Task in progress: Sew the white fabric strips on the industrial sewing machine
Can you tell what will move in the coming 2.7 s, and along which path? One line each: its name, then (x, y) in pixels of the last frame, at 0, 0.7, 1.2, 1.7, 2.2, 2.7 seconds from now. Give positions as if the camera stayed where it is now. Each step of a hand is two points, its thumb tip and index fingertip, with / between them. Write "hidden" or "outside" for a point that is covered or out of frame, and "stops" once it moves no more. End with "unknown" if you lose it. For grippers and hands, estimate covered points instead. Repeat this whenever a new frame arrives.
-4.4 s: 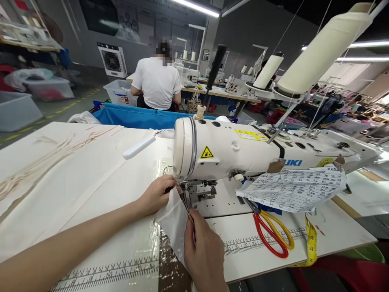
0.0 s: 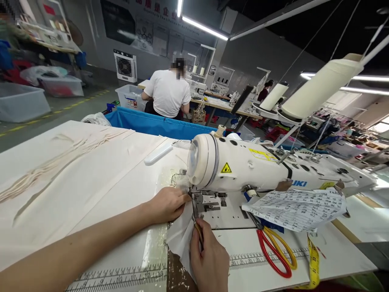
wooden-handled awl: (198, 229) (199, 224) (197, 222) (196, 222) (195, 221) (198, 221)
white fabric piece: (181, 234) (181, 226) (181, 223) stops
left hand: (181, 204)/(188, 202) (187, 196)/(181, 201) (190, 197)/(179, 204) stops

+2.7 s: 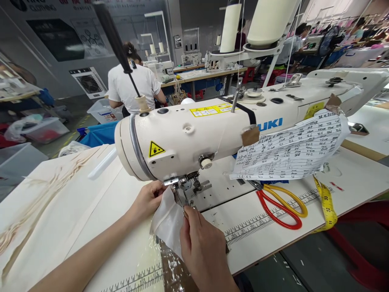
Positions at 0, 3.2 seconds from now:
white fabric piece: (168, 219) (185, 249)
left hand: (172, 189)/(167, 198) (178, 225)/(179, 205)

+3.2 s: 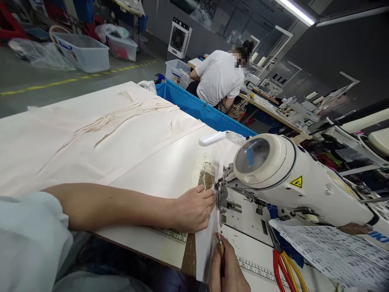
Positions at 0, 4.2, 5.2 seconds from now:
white fabric piece: (207, 239) (204, 211) (206, 215)
left hand: (212, 219)/(215, 204) (207, 157)/(212, 158) (213, 221)/(215, 209)

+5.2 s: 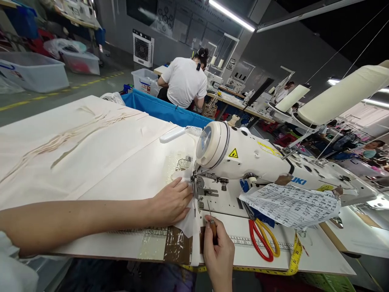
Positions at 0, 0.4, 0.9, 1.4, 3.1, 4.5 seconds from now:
wooden-handled awl: (213, 225) (213, 226) (213, 226) (214, 228) (189, 214) hidden
white fabric piece: (186, 207) (187, 204) (187, 196) (186, 185) (185, 166) hidden
left hand: (190, 209)/(192, 198) (188, 208)/(194, 197) (187, 204)/(193, 191) (188, 207)/(192, 194) (186, 197)/(188, 194) outside
right hand: (209, 224)/(204, 218) (208, 224)/(204, 218) (208, 224)/(204, 219) (208, 224)/(204, 219) (188, 208)/(185, 201) unknown

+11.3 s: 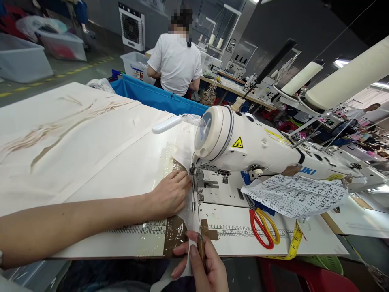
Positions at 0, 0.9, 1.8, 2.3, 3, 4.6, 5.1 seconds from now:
wooden-handled awl: (201, 242) hidden (199, 198) (198, 197) (197, 197) hidden hidden
white fabric piece: (190, 221) (181, 219) (188, 201) (187, 201) (188, 200) (193, 219) (193, 227)
left hand: (187, 196)/(191, 184) (181, 175)/(187, 177) (190, 175)/(189, 176) (190, 176)/(189, 176) (193, 174)/(187, 176) (179, 195)/(191, 186) (180, 185)/(193, 183)

